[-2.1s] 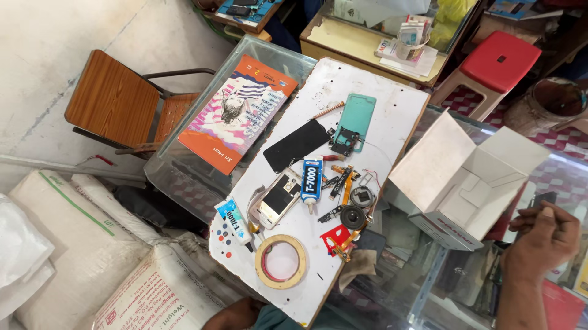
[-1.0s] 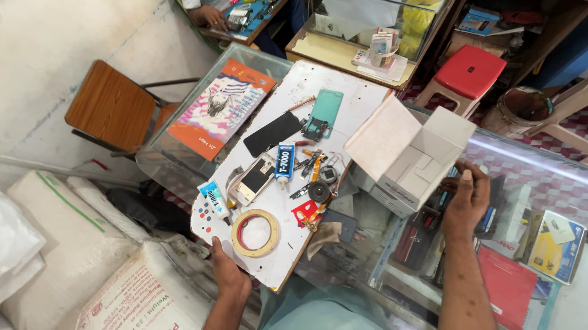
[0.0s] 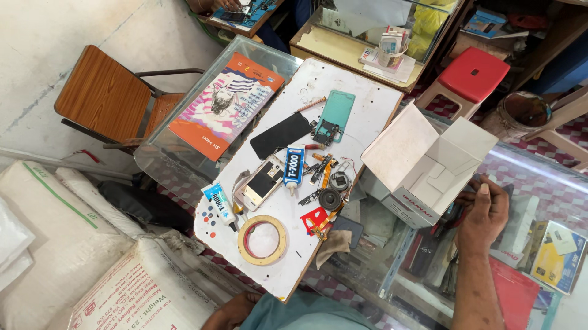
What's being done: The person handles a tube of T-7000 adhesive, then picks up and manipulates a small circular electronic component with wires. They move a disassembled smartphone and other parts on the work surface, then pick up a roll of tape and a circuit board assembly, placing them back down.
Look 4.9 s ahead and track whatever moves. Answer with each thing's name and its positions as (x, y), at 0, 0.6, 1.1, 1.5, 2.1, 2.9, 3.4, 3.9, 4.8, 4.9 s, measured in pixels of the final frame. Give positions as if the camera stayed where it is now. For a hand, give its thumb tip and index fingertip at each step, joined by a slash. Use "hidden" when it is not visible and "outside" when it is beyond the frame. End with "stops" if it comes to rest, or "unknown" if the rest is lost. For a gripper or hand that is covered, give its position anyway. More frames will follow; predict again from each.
white and light-blue T-7000 tube with black cap: (220, 204) (220, 204) (220, 204) (220, 204) (220, 204) (220, 204) (220, 204) (220, 204) (234, 187) (234, 186)
left hand: (265, 307)/(271, 306) (270, 304)/(280, 300) (271, 293)/(273, 288) (279, 288)/(275, 278) (277, 289)/(276, 275) (257, 312)/(260, 309) (279, 322)/(271, 321) (226, 221)/(206, 202) (232, 204)/(224, 188) (233, 203)/(225, 186)
right hand: (486, 187)/(482, 179) (485, 188)/(482, 182) (473, 188)/(477, 181) (479, 191)/(482, 184) (484, 191)/(486, 183) (460, 191)/(468, 191) (439, 243)/(444, 241) (378, 258)/(383, 245) (342, 256)/(343, 238) (351, 254)/(353, 239)

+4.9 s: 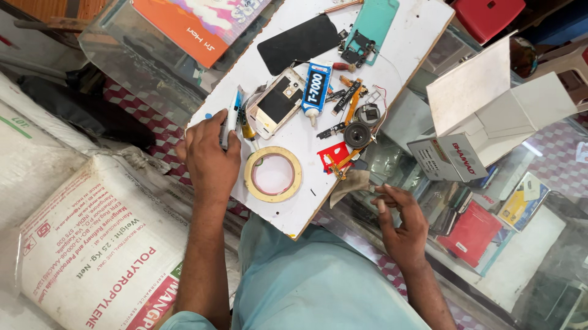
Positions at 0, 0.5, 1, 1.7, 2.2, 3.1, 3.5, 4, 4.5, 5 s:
white and light-blue T-7000 tube with black cap: (232, 115) (222, 110) (212, 113) (402, 216) (383, 213) (388, 216) (367, 203) (354, 208) (348, 208) (337, 211)
left hand: (235, 137)/(224, 113) (223, 128)/(210, 109) (205, 117)/(212, 109) (400, 236)/(403, 203) (346, 200)/(353, 188) (350, 198)/(347, 191) (324, 199)/(333, 193) (321, 185)/(319, 178) (311, 194)/(308, 184) (306, 189)/(292, 199)
right hand: (380, 203)/(387, 188) (414, 200)/(415, 186) (409, 200)/(407, 186) (411, 221)/(409, 204) (405, 223)/(405, 206) (411, 231)/(418, 214) (397, 206)/(392, 195) (371, 226)/(384, 218) (367, 214)/(377, 200) (332, 224)/(356, 202)

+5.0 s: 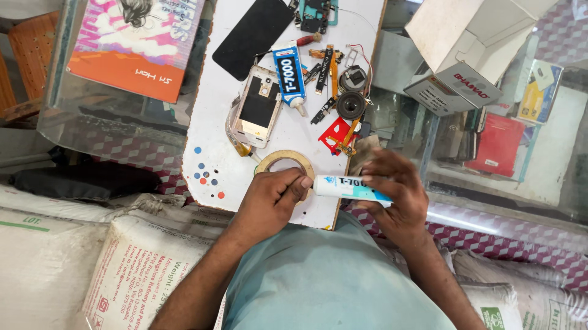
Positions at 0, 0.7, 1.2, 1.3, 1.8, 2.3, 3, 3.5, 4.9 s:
white and light-blue T-7000 tube with black cap: (351, 188) (355, 187) (358, 185) (358, 186) (347, 189) (351, 183) (347, 190) (345, 185) (207, 128)
left hand: (310, 180)/(300, 193) (319, 182)/(312, 183) (323, 180)/(314, 184) (325, 182)/(316, 185) (347, 200)/(348, 174) (349, 199)/(344, 160) (355, 204)/(342, 150) (361, 199)/(363, 171) (215, 137)/(185, 110)
right hand: (352, 207)/(368, 177) (368, 192)/(372, 181) (368, 191)/(373, 178) (369, 187)/(373, 179) (361, 194)/(364, 181) (362, 185)/(366, 174) (345, 210)/(338, 196) (348, 193)/(341, 190) (415, 153)/(408, 151)

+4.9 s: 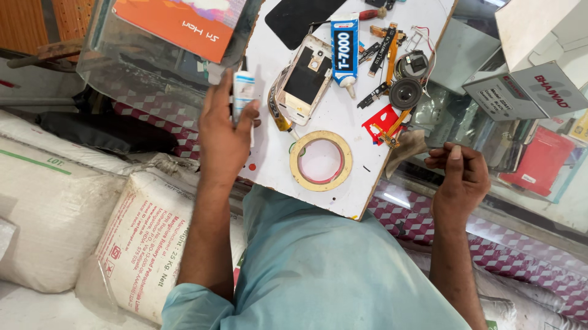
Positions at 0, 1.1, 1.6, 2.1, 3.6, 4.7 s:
white and light-blue T-7000 tube with black cap: (243, 96) (257, 82) stops
dark blue T-7000 tube: (345, 50) (345, 50) (271, 67) (227, 130) (251, 94) (250, 99)
left hand: (256, 105)/(230, 73) (347, 102)/(354, 77) (286, 64)/(288, 48) (234, 76)/(211, 67) (244, 83)/(242, 80) (262, 109)/(236, 76)
right hand: (457, 150)/(449, 147) (446, 151)/(440, 147) (447, 152)/(440, 149) (454, 151)/(447, 149) (440, 151)/(448, 139) (410, 125)/(424, 107)

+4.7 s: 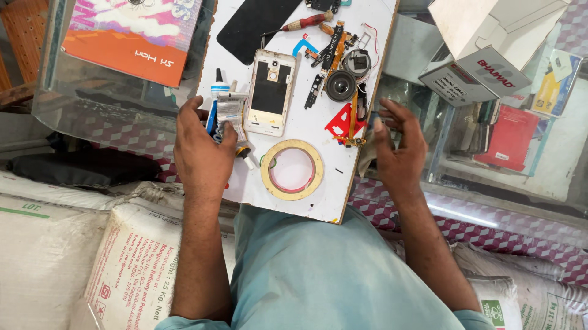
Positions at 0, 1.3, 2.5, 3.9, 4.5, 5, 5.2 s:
dark blue T-7000 tube: (216, 119) (235, 121) (242, 132) stops
open white cardboard box: (487, 50) (487, 50) (528, 96) (529, 114) stops
round black speaker: (340, 85) (340, 85) (340, 85) (334, 96) (329, 86) stops
round metal speaker with wires: (356, 61) (356, 61) (356, 61) (351, 83) (335, 87) stops
orange flex ribbon cable: (354, 116) (354, 116) (354, 116) (349, 115) (369, 99) hidden hidden
small beige cloth: (369, 149) (415, 145) (431, 157) stops
left hand: (230, 127)/(198, 99) (250, 126)/(212, 101) (291, 120)/(284, 98) (338, 111)/(334, 75) (330, 100)/(325, 63) (327, 100)/(323, 65) (327, 102)/(321, 66)
right hand: (376, 122)/(386, 103) (367, 165)/(375, 147) (449, 119)/(463, 119) (360, 124)/(378, 104) (359, 115)/(369, 98) (330, 108)/(353, 64) (331, 110)/(342, 71)

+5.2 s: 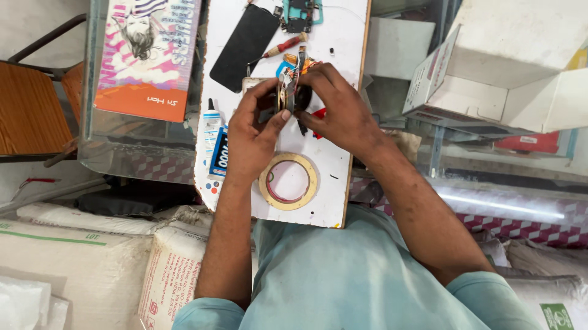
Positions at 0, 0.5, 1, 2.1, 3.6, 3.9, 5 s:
round black speaker: (283, 95) (280, 101) (282, 104) (287, 108) (291, 107) stops
round metal speaker with wires: (300, 96) (303, 97) (307, 101) (319, 107) stops
left hand: (289, 111)/(277, 79) (285, 115)/(272, 84) (288, 119)/(275, 91) (289, 118)/(278, 94) stops
right hand: (300, 117)/(299, 79) (302, 118)/(299, 79) (315, 120)/(312, 78) (326, 117)/(320, 86) (321, 118)/(317, 90) stops

